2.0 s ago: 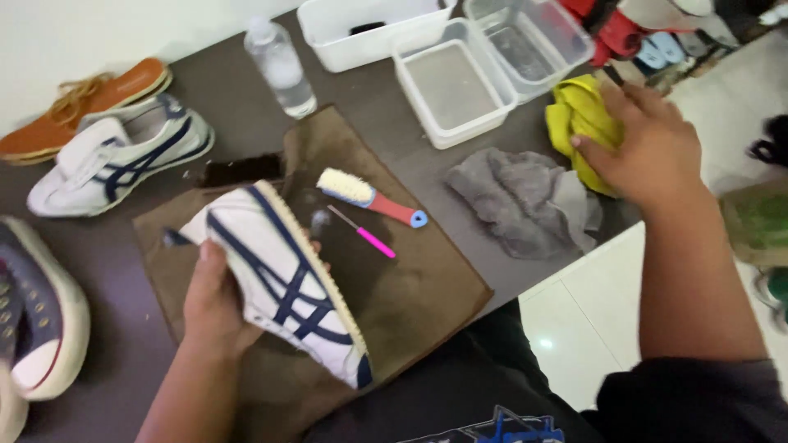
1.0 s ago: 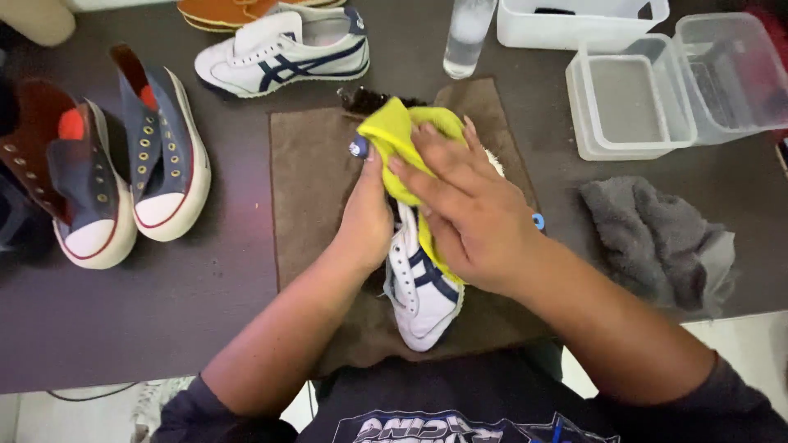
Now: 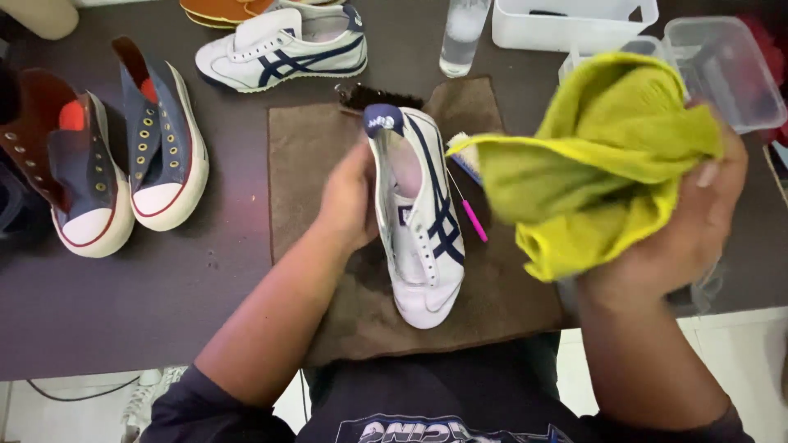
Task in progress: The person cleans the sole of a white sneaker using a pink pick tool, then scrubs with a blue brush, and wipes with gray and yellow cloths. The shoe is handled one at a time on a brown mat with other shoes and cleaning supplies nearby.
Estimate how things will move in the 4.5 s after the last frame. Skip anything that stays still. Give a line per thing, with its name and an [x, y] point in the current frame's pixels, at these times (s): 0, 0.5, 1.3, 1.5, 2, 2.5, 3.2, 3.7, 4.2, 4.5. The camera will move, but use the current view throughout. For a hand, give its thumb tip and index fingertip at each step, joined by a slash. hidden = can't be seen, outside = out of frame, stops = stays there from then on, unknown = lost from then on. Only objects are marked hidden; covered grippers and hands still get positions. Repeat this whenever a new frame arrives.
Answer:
white sneaker with navy stripes: [419, 215] [417, 231] [434, 251] [447, 262] [434, 264] [445, 240] [430, 244] [423, 264] [450, 224] [452, 224]
yellow cloth: [597, 160] [449, 172] [416, 153] [434, 156] [432, 161] [481, 116] [456, 168] [466, 176] [711, 181] [631, 161]
left hand: [369, 136]/[414, 142] [377, 153]/[412, 134] [405, 166]/[452, 148] [419, 196]/[457, 170] [450, 222]/[455, 181] [447, 231]/[433, 150] [444, 232]/[439, 161] [449, 221]/[440, 148] [437, 214]/[436, 146] [442, 215]/[436, 148]
right hand: [695, 178]/[690, 125] [455, 184]/[479, 105] [410, 188]/[419, 97] [450, 160]/[452, 126] [414, 197]/[420, 104] [504, 69]/[499, 69] [482, 201]/[487, 137] [462, 268]/[463, 211] outside [706, 147]/[747, 79]

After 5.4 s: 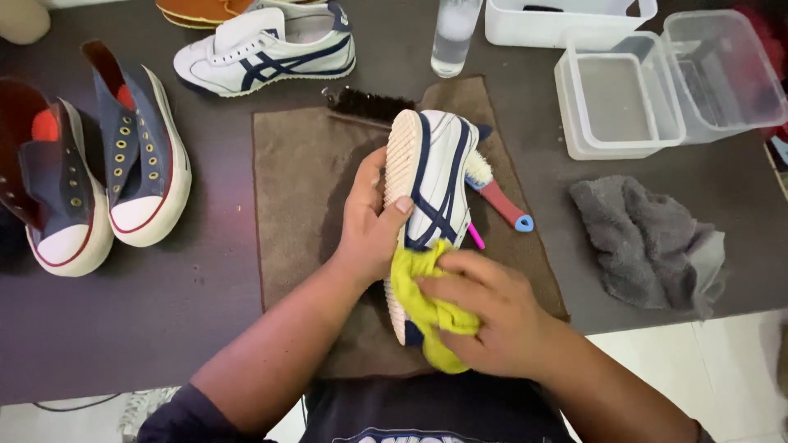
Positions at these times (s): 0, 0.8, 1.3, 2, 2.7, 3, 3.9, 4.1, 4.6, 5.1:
white sneaker with navy stripes: [431, 215] [411, 196] [422, 210] [432, 204] [440, 247] [414, 212] [389, 196] [406, 214] [419, 259] [413, 281]
yellow cloth: [433, 302] [420, 244] [511, 172] [450, 307] [480, 131] [407, 204] [594, 226] [501, 186] [588, 143] [478, 179]
left hand: [407, 195]/[398, 150] [370, 169]/[384, 152] [410, 183]/[385, 140] [417, 188]/[392, 131] [428, 207]/[416, 154] [403, 183]/[386, 144] [357, 152]/[390, 144] [385, 171]/[421, 165] [422, 205]/[453, 203] [445, 221]/[468, 224]
right hand: [432, 319]/[423, 288] [430, 262]/[408, 214] [522, 179]/[545, 112] [485, 326]/[469, 266] [510, 93]/[503, 81] [412, 241]/[412, 176] [661, 241]/[651, 199] [581, 180]/[597, 109] [485, 167]/[481, 126] [470, 161]/[467, 137]

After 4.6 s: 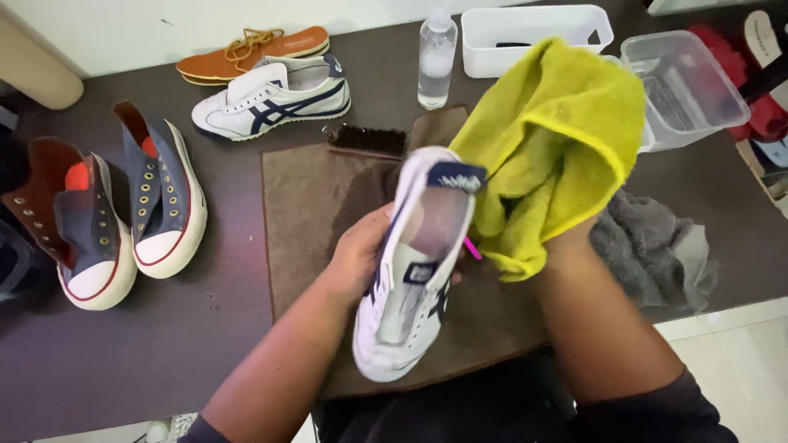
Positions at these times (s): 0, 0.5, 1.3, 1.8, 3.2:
white sneaker with navy stripes: [415, 265] [410, 284] [403, 243] [391, 223] [323, 195]
yellow cloth: [548, 148] [458, 187] [496, 193] [442, 220] [416, 254]
left hand: [413, 215]/[441, 213] [433, 226]/[455, 229] [382, 197]/[394, 197] [358, 198]/[364, 181] [290, 208]/[287, 186]
right hand: [463, 175]/[457, 142] [449, 171]/[445, 152] [513, 192]/[503, 153] [460, 218]/[465, 165] [431, 279]/[429, 217]

